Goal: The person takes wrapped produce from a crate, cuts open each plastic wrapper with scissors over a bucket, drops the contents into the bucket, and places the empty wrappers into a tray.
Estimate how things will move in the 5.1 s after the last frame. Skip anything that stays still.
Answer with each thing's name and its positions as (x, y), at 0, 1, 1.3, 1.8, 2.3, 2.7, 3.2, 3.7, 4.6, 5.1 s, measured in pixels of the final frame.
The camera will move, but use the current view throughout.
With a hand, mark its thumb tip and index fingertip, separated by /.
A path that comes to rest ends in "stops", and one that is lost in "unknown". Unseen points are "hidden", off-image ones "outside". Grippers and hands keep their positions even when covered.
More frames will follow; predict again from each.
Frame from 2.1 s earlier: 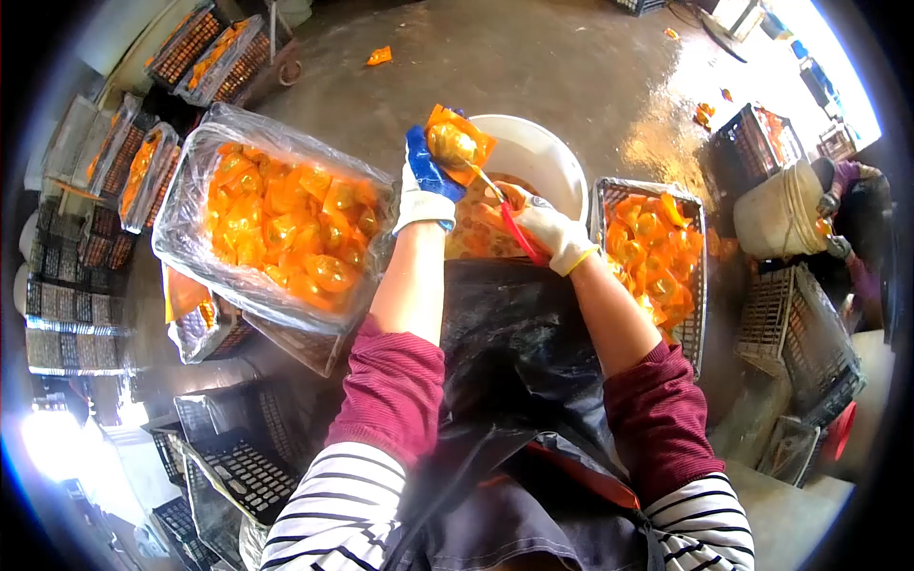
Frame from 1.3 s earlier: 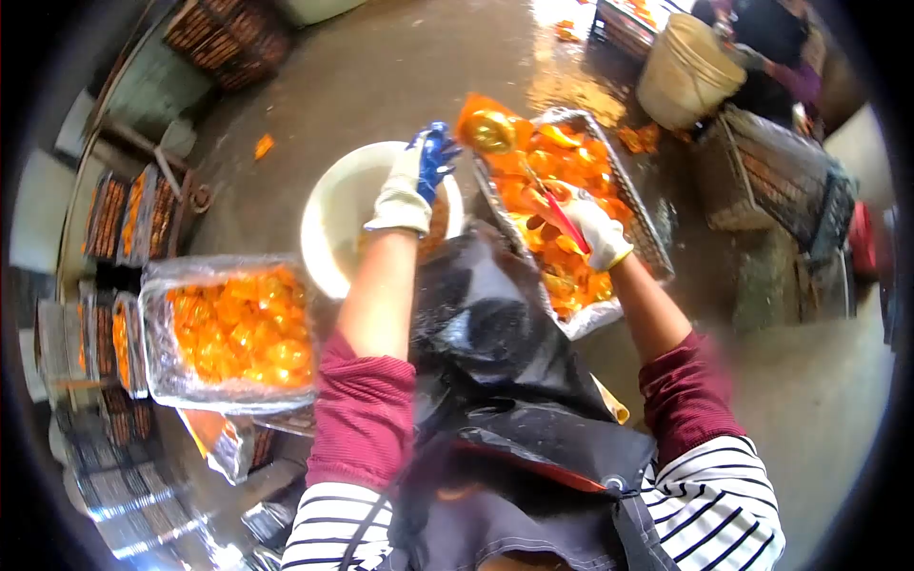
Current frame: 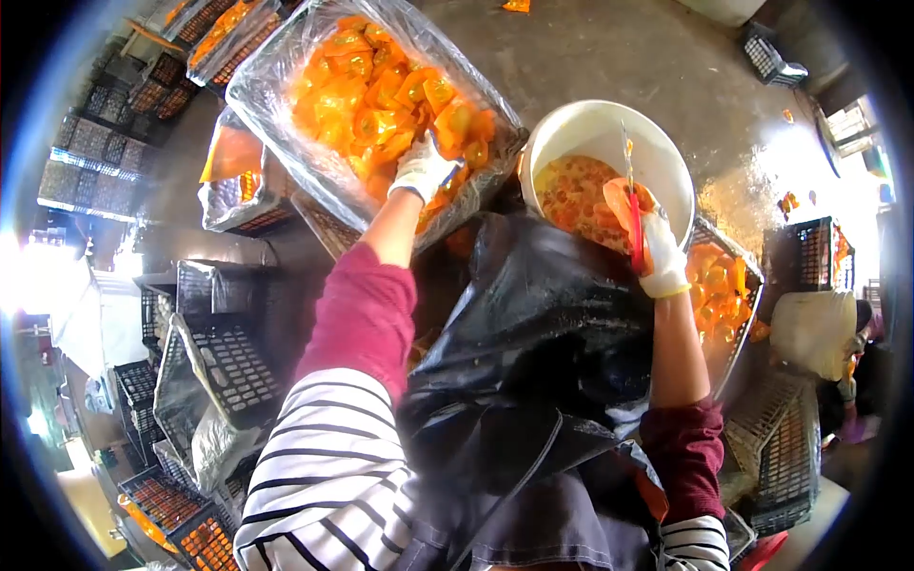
red-handled scissors: (633, 197) (633, 207) (626, 198) (631, 197) (635, 193) (637, 194) (642, 195) (652, 197) (653, 196) (695, 221)
orange plastic produce packet: hidden (577, 114) (597, 121) (604, 128) (620, 131) (624, 138) (630, 143) (635, 144) (642, 148) hidden
left hand: (459, 159)/(428, 131) (553, 84)/(573, 87) (584, 87)/(591, 94) (592, 93)/(594, 106) (620, 119)/(616, 123) (628, 138)/(620, 129) (625, 142)/(620, 123) (621, 144)/(616, 127) (614, 144)/(616, 130) (454, 208)/(427, 164)
right hand: (625, 205)/(617, 189) (618, 206)/(618, 197) (613, 201)/(610, 188) (616, 197)/(607, 188) (618, 198)/(617, 186) (622, 199)/(623, 188) (628, 191)/(620, 195) (637, 197)/(628, 189) (642, 201)/(641, 191) (726, 204)/(698, 190)

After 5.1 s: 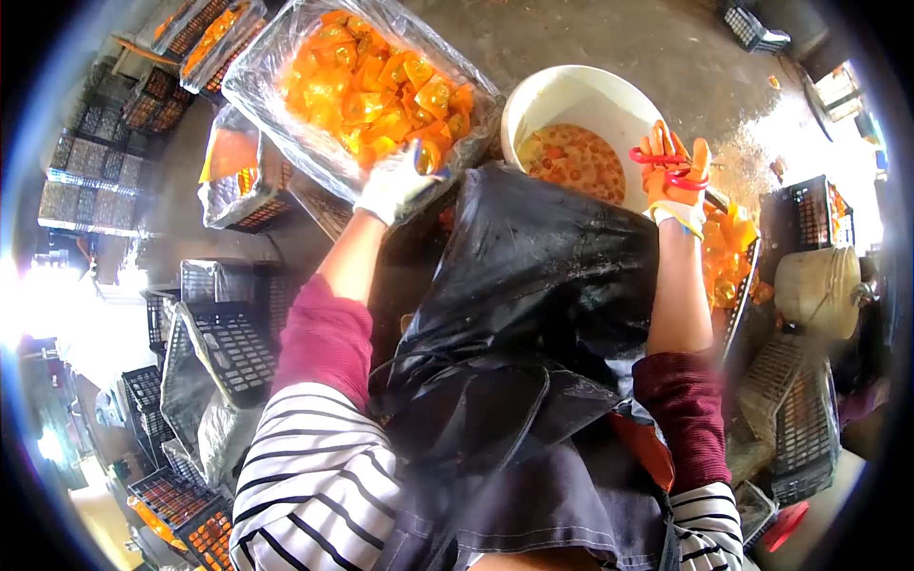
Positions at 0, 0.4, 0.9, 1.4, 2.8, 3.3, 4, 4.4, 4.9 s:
red-handled scissors: (674, 163) (658, 150) (642, 146) (617, 149) (631, 140) (625, 137) (619, 148) stops
orange plastic produce packet: hidden (429, 139) (407, 130) (556, 86) (614, 89) (614, 96) stops
left hand: (439, 173)/(411, 136) (446, 170)/(435, 152) (401, 115)/(413, 112) (540, 47)/(558, 65) (583, 97)/(591, 81) (582, 75)/(589, 77) (584, 86)/(584, 82) (604, 91)/(602, 90) (602, 113)/(585, 87)
right hand: (702, 142)/(673, 134) (666, 132)/(644, 125) (637, 137)/(623, 129) (603, 148)/(598, 139) (613, 136)/(609, 137) (615, 136)/(606, 135) (616, 143)/(607, 137) (609, 151)/(606, 139) (620, 146)/(618, 135)

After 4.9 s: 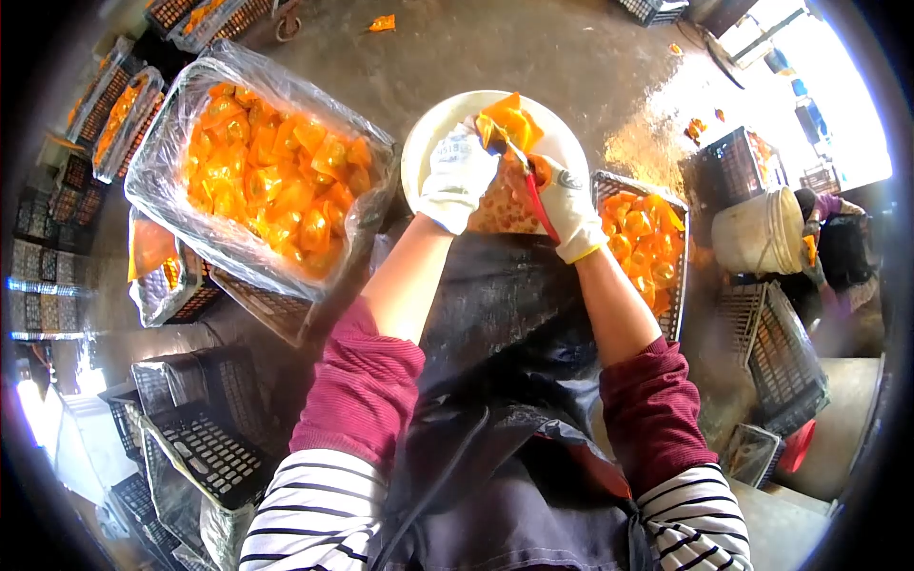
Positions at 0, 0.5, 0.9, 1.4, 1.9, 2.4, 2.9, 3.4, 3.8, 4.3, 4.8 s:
red-handled scissors: (528, 174) (590, 166) (606, 186) (575, 169) (568, 169) (532, 184) (527, 178) (528, 173) (527, 173) (533, 174) (621, 196)
orange plastic produce packet: (507, 126) (595, 106) hidden hidden hidden hidden hidden hidden hidden hidden hidden
orange plastic produce packet: hidden hidden hidden (309, 200) (362, 131) (463, 120) (485, 114) (505, 122) (500, 120) (506, 116) hidden
left hand: (501, 145)/(479, 121) (490, 150)/(485, 149) (339, 197)/(302, 179) (287, 186)/(309, 177) (359, 107)/(371, 112) (444, 88)/(459, 92) (474, 101)/(478, 101) (498, 128)/(487, 109) (491, 121)/(485, 109) (492, 118)/(493, 107) (443, 114)/(449, 102)
right hand: (526, 173)/(523, 160) (580, 145)/(565, 142) (640, 166)/(606, 150) (593, 144)/(563, 141) (560, 156)/(544, 149) (511, 187)/(506, 172) (514, 180)/(508, 173) (510, 180)/(508, 163) (517, 184)/(511, 173) (520, 177)/(516, 174) (647, 177)/(615, 157)

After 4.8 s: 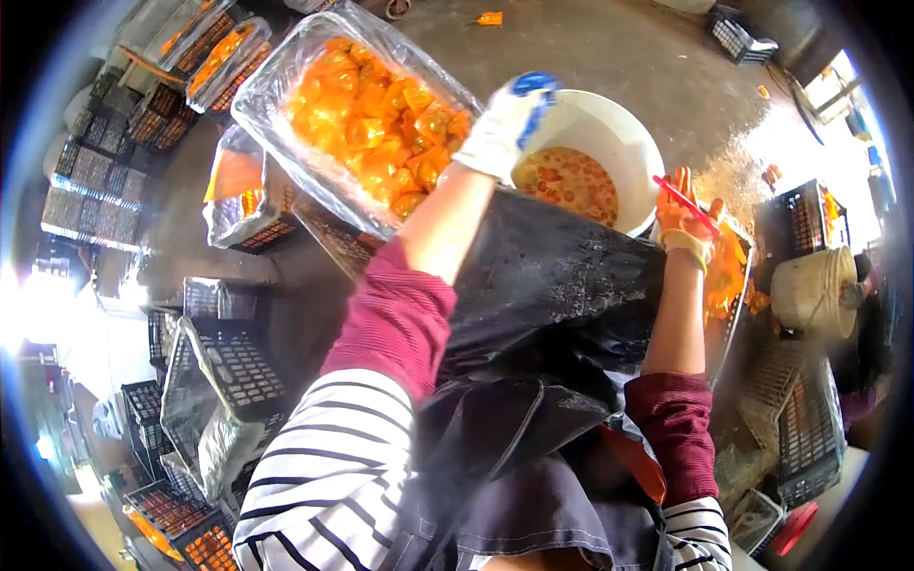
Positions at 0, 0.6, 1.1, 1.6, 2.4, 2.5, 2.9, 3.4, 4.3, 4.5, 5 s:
red-handled scissors: (691, 207) (651, 165) (641, 167) (638, 163) (619, 166) (610, 169) (608, 173) (621, 162) (613, 168) (625, 159) (615, 164)
orange plastic produce packet: hidden hidden (438, 138) (527, 88) (504, 92) (526, 91) (573, 118) (606, 106) (598, 129) (613, 113) (601, 119)
left hand: (545, 96)/(551, 88) (454, 165)/(429, 152) (431, 120)/(441, 113) (530, 71)/(530, 77) (500, 65)/(512, 81) (513, 57)/(533, 73) (563, 76)/(577, 93) (580, 116)/(585, 96) (569, 116)/(568, 112) (579, 93)/(588, 96) (591, 110)/(585, 111)
right hand: (716, 193)/(690, 169) (669, 139)/(642, 133) (646, 147)/(629, 140) (638, 151)/(620, 145) (606, 161)/(602, 151) (595, 168)/(593, 156) (599, 174)/(598, 172) (606, 163)/(605, 153) (607, 169)/(603, 166) (616, 161)/(605, 158) (608, 164)/(602, 164)

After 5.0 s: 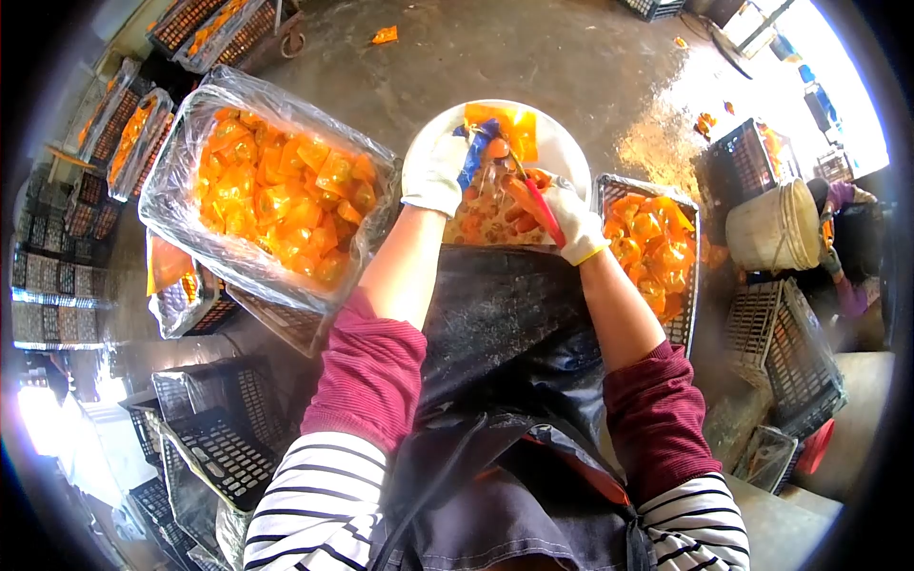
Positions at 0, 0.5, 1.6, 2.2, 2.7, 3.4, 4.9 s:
red-handled scissors: (527, 180) (556, 182) (565, 182) (543, 181) (526, 193) (527, 190) (625, 194)
orange plastic produce packet: (503, 134) (535, 117) hidden hidden hidden hidden hidden
orange plastic produce packet: hidden hidden (310, 213) (369, 138) (481, 120) (469, 120) (539, 116)
left hand: (489, 127)/(485, 127) (460, 123)/(469, 117) (284, 202)/(302, 191) (364, 122)/(373, 119) (476, 94)/(469, 95) (470, 123)/(464, 122) (517, 124)/(520, 115)
right hand: (518, 184)/(513, 182) (543, 166)/(534, 160) (573, 163)/(549, 153) (532, 178)/(520, 173) (513, 202)/(503, 186) (509, 193)/(503, 186) (609, 199)/(602, 181)

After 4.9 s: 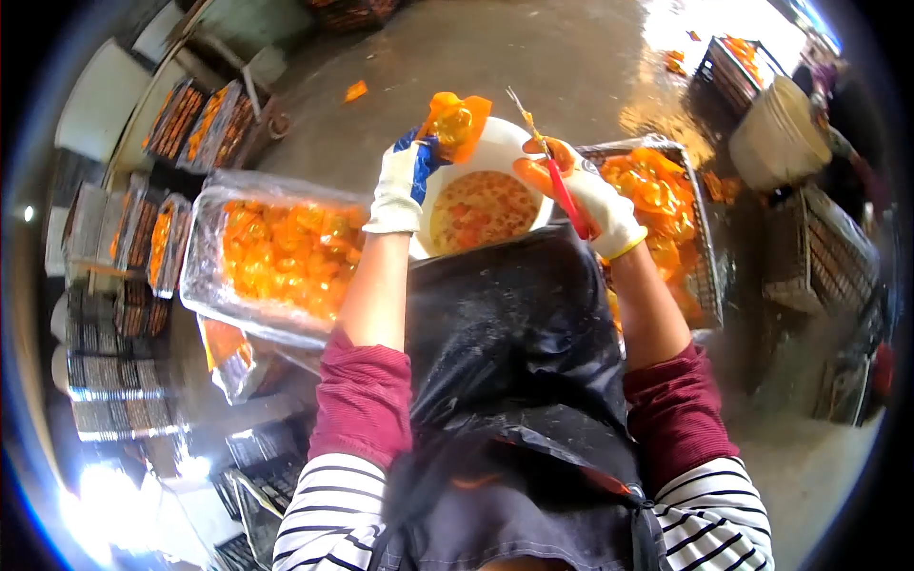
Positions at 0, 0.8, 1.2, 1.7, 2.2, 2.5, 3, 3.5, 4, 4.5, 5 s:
red-handled scissors: (550, 161) (642, 249) (632, 253) (654, 255) (656, 278) (653, 240) (453, 193) (436, 193) (475, 184) (467, 189) (477, 184)
orange plastic produce packet: (456, 126) (638, 194) (635, 198) (635, 205) hidden hidden hidden hidden hidden hidden hidden
orange plastic produce packet: hidden hidden hidden hidden hidden hidden hidden (329, 242) (297, 270) (312, 265) (326, 203)
left hand: (436, 141)/(441, 131) (612, 197)/(616, 199) (619, 202)/(616, 204) (613, 213)/(610, 210) (578, 152)/(590, 150) (365, 202)/(371, 192) (243, 256)/(229, 248) (341, 252)/(321, 243) (271, 274)/(292, 255) (298, 264)/(322, 246) (336, 201)/(322, 190)
right hand: (530, 172)/(528, 158) (633, 236)/(621, 234) (624, 241)/(617, 233) (649, 242)/(624, 254) (662, 269)/(656, 241) (660, 214)/(647, 192) (461, 158)/(441, 165) (425, 177)/(423, 171) (475, 199)/(460, 169) (473, 188)/(449, 181) (474, 179)/(462, 180)

